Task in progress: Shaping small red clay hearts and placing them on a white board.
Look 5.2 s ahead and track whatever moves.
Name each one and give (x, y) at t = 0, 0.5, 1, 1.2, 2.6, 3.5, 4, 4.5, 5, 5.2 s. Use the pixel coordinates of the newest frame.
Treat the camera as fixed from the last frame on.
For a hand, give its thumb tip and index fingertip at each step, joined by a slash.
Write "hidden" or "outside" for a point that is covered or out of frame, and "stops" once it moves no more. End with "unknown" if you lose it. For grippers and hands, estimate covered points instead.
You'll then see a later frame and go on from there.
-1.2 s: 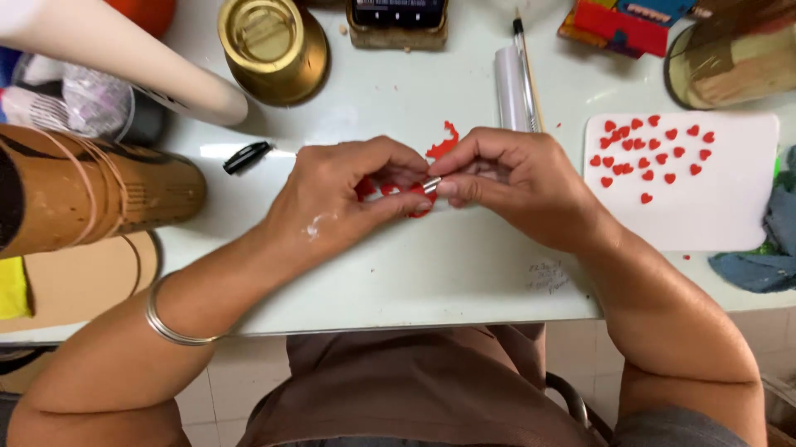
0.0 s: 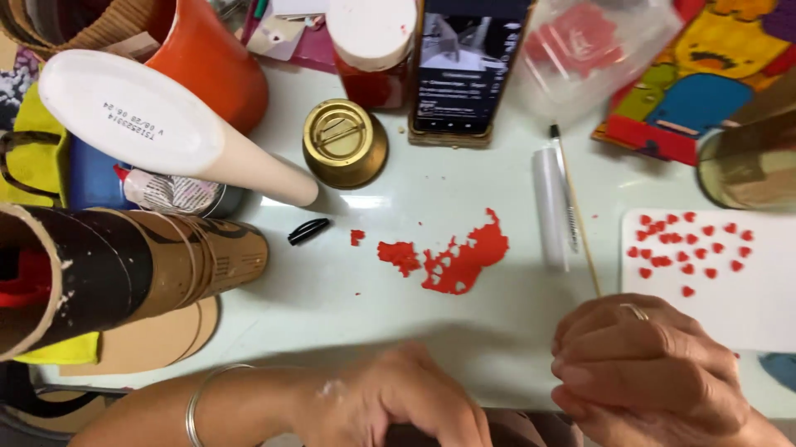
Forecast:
left hand: outside (394, 428)/(409, 439) (406, 442)/(413, 445) outside outside (466, 236)/(480, 223) (443, 220)/(455, 211) (459, 241)/(475, 229) (471, 242)/(469, 217) (471, 237)/(463, 216)
right hand: (551, 392)/(572, 369) (549, 386)/(549, 360) (548, 402)/(539, 376) (556, 442)/(541, 417) outside (528, 239)/(527, 217) (481, 294)/(437, 279) (460, 310)/(403, 307) (527, 263)/(501, 225) (514, 263)/(490, 225)

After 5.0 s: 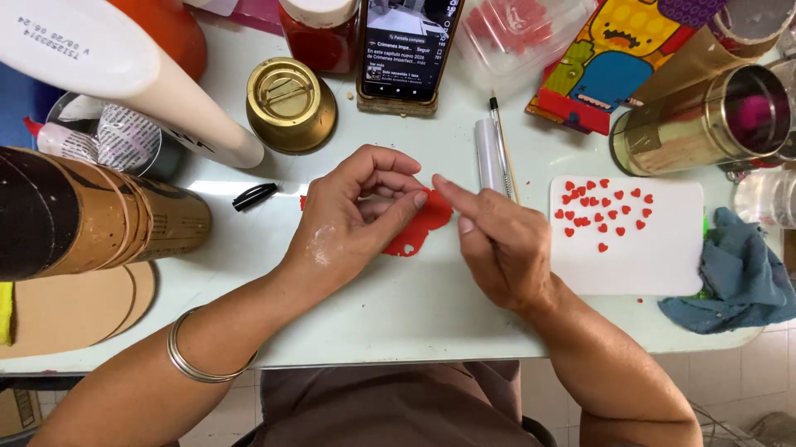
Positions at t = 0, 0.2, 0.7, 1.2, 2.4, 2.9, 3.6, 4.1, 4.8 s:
small red clay heart: hidden (429, 180) (422, 182) hidden (440, 195) (448, 210) hidden hidden (580, 239)
small metal heart cutter: hidden hidden hidden hidden hidden hidden (427, 204) (407, 205) (370, 208)
left hand: (419, 197)/(416, 174) (419, 192)/(411, 172) (416, 192)/(424, 177) (413, 187)/(420, 187) (429, 199)/(431, 190) (426, 217)/(424, 206) (409, 196)/(402, 187) (382, 170)/(370, 185) (347, 150)/(372, 165)
right hand: (469, 217)/(445, 181) (458, 217)/(436, 181) (467, 214)/(440, 184) (459, 216)/(435, 184) (469, 181)/(448, 184) (449, 212)/(449, 198) (597, 238)/(597, 237) (618, 236)/(612, 244) (467, 244)/(462, 238)

